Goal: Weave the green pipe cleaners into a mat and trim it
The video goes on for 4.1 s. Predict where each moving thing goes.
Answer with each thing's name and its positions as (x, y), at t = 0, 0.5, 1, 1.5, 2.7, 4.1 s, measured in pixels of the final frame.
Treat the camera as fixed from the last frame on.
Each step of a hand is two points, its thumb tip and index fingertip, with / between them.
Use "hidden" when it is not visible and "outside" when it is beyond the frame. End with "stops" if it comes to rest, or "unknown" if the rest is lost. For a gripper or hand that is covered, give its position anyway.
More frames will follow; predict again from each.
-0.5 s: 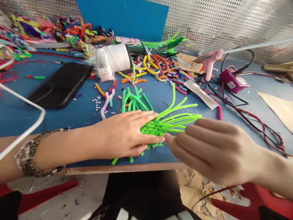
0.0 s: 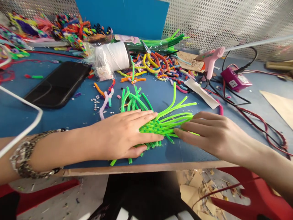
left hand: (145, 146)/(162, 138) (145, 146)/(161, 130) (144, 146)/(162, 128) (143, 145)/(163, 131) (167, 139)/(163, 139) (152, 141)/(156, 121)
right hand: (186, 135)/(179, 138) (179, 140)/(176, 142) (178, 143)/(169, 139) (175, 140)/(164, 141) (172, 139)/(170, 142) (161, 139)/(154, 114)

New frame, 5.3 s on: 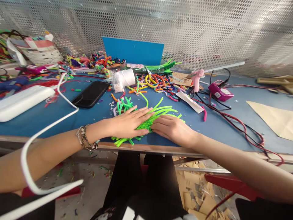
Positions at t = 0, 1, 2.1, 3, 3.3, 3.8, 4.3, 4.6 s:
woven green pipe cleaner mat: (146, 124) (144, 121) (148, 104) (148, 102) (148, 102) (148, 106) (150, 109) (150, 111)
left hand: (149, 132)/(154, 114) (149, 128)/(150, 104) (138, 93)/(144, 66) (148, 83)/(150, 83) (148, 83)/(151, 83) (150, 86)/(152, 86) (152, 89)/(154, 90) (151, 97)/(151, 97)
right hand: (153, 129)/(152, 131) (156, 120)/(148, 110) (159, 102)/(159, 92) (164, 94)/(169, 102) (164, 95)/(169, 98) (159, 96)/(158, 95) (160, 95)/(157, 90) (159, 94)/(159, 92)

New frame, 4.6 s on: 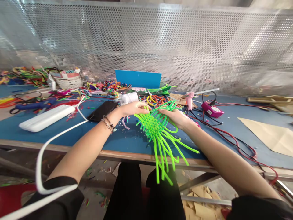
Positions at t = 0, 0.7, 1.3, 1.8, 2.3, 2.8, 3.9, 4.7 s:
woven green pipe cleaner mat: (150, 124) (138, 127) (144, 129) (141, 130) (143, 129) (144, 129) (145, 130) (148, 131)
single green pipe cleaner: hidden hidden hidden hidden hidden hidden (162, 96) (181, 136)
left hand: (151, 113)/(151, 113) (131, 116)/(131, 115) (139, 136)/(142, 125) (136, 137)/(140, 126) (144, 135)/(140, 127) (144, 135)/(142, 127) (144, 135)/(149, 125) (144, 129)/(147, 125)
right hand: (157, 111)/(157, 110) (165, 106)/(163, 105) (150, 137)/(141, 126) (149, 133)/(144, 125) (148, 135)/(144, 126) (148, 130)/(144, 123) (158, 92)/(152, 95) (162, 128)/(155, 130)

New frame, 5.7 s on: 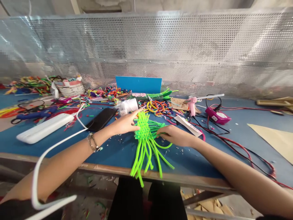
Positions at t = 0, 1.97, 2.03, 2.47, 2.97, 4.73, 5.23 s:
woven green pipe cleaner mat: (144, 127) (152, 113) stops
left hand: (139, 128)/(142, 109) (129, 99)/(129, 104) (128, 98)/(129, 103) (126, 104)/(127, 103) (117, 95)/(119, 89) (132, 85)/(131, 82) unknown
right hand: (161, 135)/(155, 139) (160, 121)/(168, 127) (160, 121)/(167, 127) (160, 121)/(168, 127) (159, 121)/(167, 126) (158, 123)/(166, 130) (159, 123)/(167, 130)

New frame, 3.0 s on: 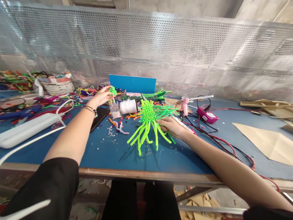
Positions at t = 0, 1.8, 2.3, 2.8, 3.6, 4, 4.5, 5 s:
woven green pipe cleaner mat: (147, 112) (148, 113) (147, 114) (149, 110) (143, 108) (143, 107) (139, 107) (139, 107)
single green pipe cleaner: (170, 136) (172, 136) (172, 137) (172, 138) (166, 138) (166, 139) (153, 125) (153, 124)
left hand: (112, 94)/(113, 88) (127, 84)/(126, 81) unknown
right hand: (154, 121)/(161, 126) (153, 123)/(161, 129) (154, 123)/(162, 130) (156, 121)/(163, 129) (153, 120)/(157, 127) (151, 122)/(155, 129) (156, 125)/(154, 126) (156, 125)/(155, 126)

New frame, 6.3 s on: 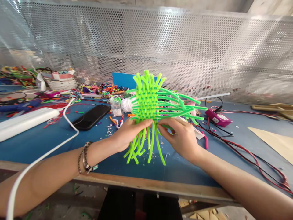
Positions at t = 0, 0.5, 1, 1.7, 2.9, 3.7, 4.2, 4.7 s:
woven green pipe cleaner mat: (147, 103) (147, 103) (142, 99) (138, 115) (143, 147) (142, 150) stops
left hand: (155, 121)/(150, 126) (155, 121)/(150, 128) (151, 117)/(148, 124) (145, 126)/(156, 132) (142, 164)/(136, 147) (143, 164)/(145, 142) (142, 163)/(146, 147) (142, 162)/(146, 148)
right hand: (160, 125)/(157, 127) (155, 122)/(157, 129) (157, 126)/(155, 125) (163, 123)/(161, 127) (149, 153)/(147, 143) (152, 155)/(148, 149) (151, 139)/(149, 146) (151, 135)/(148, 139)

